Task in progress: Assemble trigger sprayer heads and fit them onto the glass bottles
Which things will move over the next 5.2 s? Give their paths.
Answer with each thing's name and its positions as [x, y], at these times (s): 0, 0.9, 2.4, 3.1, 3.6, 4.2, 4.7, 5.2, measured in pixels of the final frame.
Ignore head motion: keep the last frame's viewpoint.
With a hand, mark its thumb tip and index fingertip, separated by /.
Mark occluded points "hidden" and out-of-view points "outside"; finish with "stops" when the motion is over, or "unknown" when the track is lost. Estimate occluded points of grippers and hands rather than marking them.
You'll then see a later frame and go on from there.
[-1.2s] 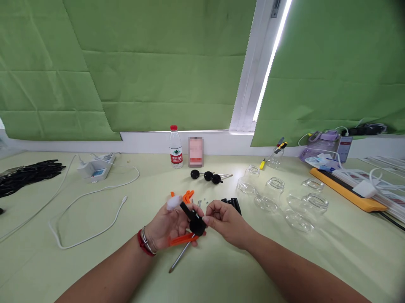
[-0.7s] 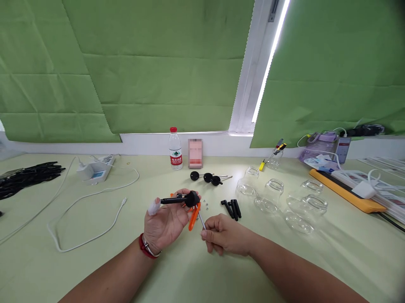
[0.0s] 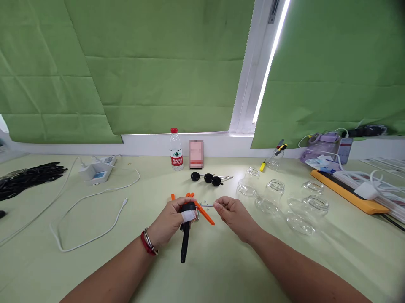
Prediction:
assembled black and orange sprayer head: [188, 210] [149, 193] stops
black sprayer cap with metal tube: [217, 181] [217, 181] [184, 204] [181, 202] [182, 203] [182, 204] [182, 205] [189, 214]
orange trigger lever: hidden [166, 208] [194, 198] [216, 181] [217, 187] [216, 190] [216, 190] [202, 208]
left hand: [196, 211]/[198, 202] [153, 193]/[150, 186] [194, 209]/[196, 207] [190, 209]/[191, 202] [193, 212]/[192, 204] [195, 216]/[193, 203] [196, 216]/[192, 203] [201, 227]/[201, 211]
right hand: [214, 202]/[214, 207] [218, 201]/[217, 195] [196, 214]/[197, 225] [219, 187]/[219, 191] [222, 190]/[226, 200] [220, 192]/[221, 201] [219, 192]/[221, 202] [207, 209]/[213, 218]

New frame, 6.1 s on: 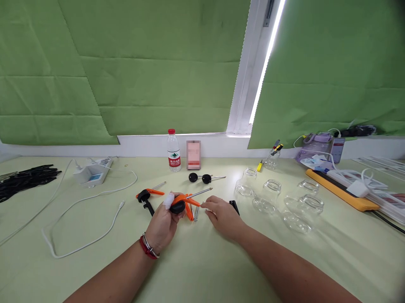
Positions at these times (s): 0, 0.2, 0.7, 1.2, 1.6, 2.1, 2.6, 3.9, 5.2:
black sprayer cap with metal tube: [178, 206] [179, 205] [181, 206] [192, 217] [201, 229] [198, 227] [204, 233] [184, 204] [184, 205]
orange trigger lever: [186, 199] [187, 199] [188, 199] [196, 208] [210, 223] [207, 218] hidden [189, 195] [190, 193]
black plastic sprayer handle: [235, 207] [235, 207] [235, 207] [235, 207] [235, 207] [235, 207] [235, 207] [232, 194] [203, 212]
short metal piston rod: [197, 214] [197, 214] [196, 215] [197, 217] [207, 209] hidden hidden [194, 210] [194, 208]
left hand: [175, 193]/[184, 197] [174, 193]/[184, 196] [178, 195]/[185, 201] [191, 200]/[199, 211] [202, 210]/[207, 222] [196, 205]/[205, 218] [210, 228]/[211, 239] [189, 200]/[191, 203] [194, 213]/[193, 205]
right hand: [208, 211]/[200, 210] [202, 222]/[197, 223] [201, 233]/[204, 239] [202, 222]/[196, 222] [207, 202]/[207, 200] [201, 223]/[195, 221] [205, 244]/[197, 239] [236, 200]/[236, 202] [209, 215]/[201, 218]

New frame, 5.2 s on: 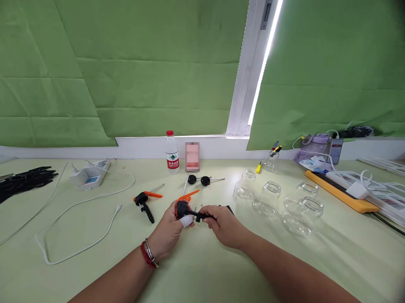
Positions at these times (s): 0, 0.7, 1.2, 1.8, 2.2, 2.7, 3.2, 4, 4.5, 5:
black sprayer cap with metal tube: [182, 209] [183, 206] [191, 205] [192, 208] [187, 222] [192, 242] [192, 244] [190, 243] [193, 249] [193, 249]
orange trigger lever: [188, 196] [188, 200] [184, 211] [178, 228] [173, 243] [175, 257] [176, 257] [174, 257] [175, 262] [175, 262]
black plastic sprayer handle: [202, 216] [190, 219] [196, 234] [196, 238] [176, 225] [186, 228] [188, 231] [186, 230] [190, 238] [189, 239]
small metal screw: [205, 212] [205, 212] [205, 212] [205, 212] [205, 212] [206, 219] [206, 225] [200, 221] [194, 235] [195, 235]
left hand: [193, 217]/[191, 208] [192, 226]/[183, 194] [207, 257]/[188, 193] [205, 256]/[194, 197] [182, 228]/[187, 194] [188, 213]/[200, 211] [191, 216]/[201, 214] [190, 215]/[200, 215] [197, 224]/[207, 224] [198, 227]/[206, 230]
right hand: [208, 219]/[200, 222] [193, 226]/[190, 223] [197, 231]/[188, 226] [197, 229]/[187, 228] [209, 210]/[203, 208] [211, 219]/[208, 224] [211, 226]/[210, 229] [204, 223]/[203, 225] [198, 240]/[195, 239] [195, 241]/[194, 237]

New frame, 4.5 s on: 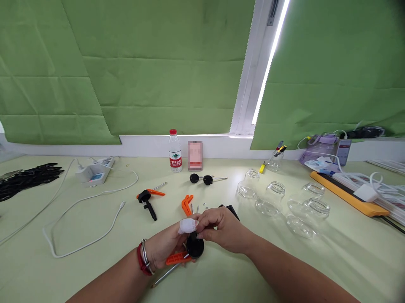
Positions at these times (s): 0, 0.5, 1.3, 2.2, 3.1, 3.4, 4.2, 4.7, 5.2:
left hand: [200, 223]/[210, 222] [201, 226]/[208, 228] [202, 230]/[206, 235] [201, 231]/[209, 230] [199, 223]/[209, 229] [198, 221]/[209, 227] [197, 223]/[209, 226] [197, 220]/[203, 239] [197, 215]/[202, 242]
right hand: [200, 238]/[197, 237] [198, 239]/[196, 235] [198, 242]/[198, 237] [198, 243]/[199, 238] [198, 246]/[198, 235] stops

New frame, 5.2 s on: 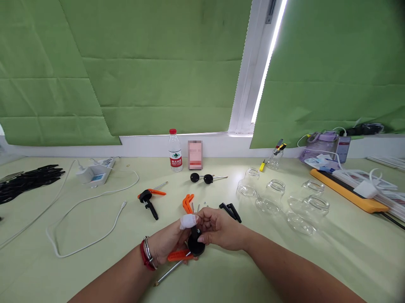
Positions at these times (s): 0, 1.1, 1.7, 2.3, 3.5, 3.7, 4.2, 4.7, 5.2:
black sprayer cap with metal tube: [196, 244] [197, 244] [187, 199] [169, 194] [159, 197] stops
orange trigger lever: [178, 256] [180, 257] [194, 215] [180, 189] [169, 193] stops
orange trigger lever: [184, 204] [184, 204] [184, 204] [184, 204] [187, 201] [182, 199] [184, 213] stops
black plastic sprayer handle: [194, 231] [194, 229] [169, 205] [178, 219] hidden hidden hidden hidden hidden
left hand: [198, 214]/[204, 241] [194, 211]/[207, 235] [159, 205]/[186, 188] [177, 198]/[174, 187] [182, 204]/[187, 202] [181, 205]/[184, 202] [181, 205]/[182, 212] [179, 206]/[179, 209] [179, 206]/[180, 206]
right hand: [198, 245]/[197, 229] [197, 243]/[199, 229] [200, 220]/[202, 234] [214, 195]/[212, 192] [197, 238]/[190, 224] [197, 237]/[193, 226] [214, 209]/[211, 212] [226, 204]/[224, 205] [216, 187]/[215, 179]

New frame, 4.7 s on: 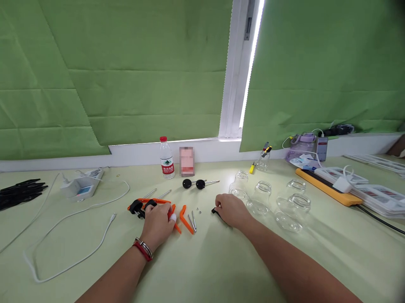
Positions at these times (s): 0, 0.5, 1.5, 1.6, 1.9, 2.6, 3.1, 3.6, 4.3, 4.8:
black sprayer cap with metal tube: [201, 184] [201, 184] [202, 187] [197, 184] [169, 211] [168, 217] [173, 223] [177, 226] [187, 242] [189, 252]
orange trigger lever: [175, 221] [174, 222] [185, 241] [183, 244] [183, 247] [212, 203] [214, 215] [215, 216] [207, 239] [203, 245]
left hand: [171, 215]/[172, 218] [172, 214]/[173, 215] [180, 221]/[175, 234] [181, 216]/[177, 226] [177, 207]/[174, 200] [176, 217]/[176, 210] [184, 230]/[185, 217] [191, 239]/[188, 224] [202, 258]/[200, 238] [195, 232]/[202, 237]
right hand: [218, 209]/[217, 210] [208, 193]/[207, 184] [208, 195]/[209, 196] [204, 193]/[205, 197] [178, 224]/[182, 226] [213, 208]/[213, 217] [219, 226]/[218, 233] [221, 229]/[220, 236] [216, 250]/[216, 250] [208, 251]/[207, 255]

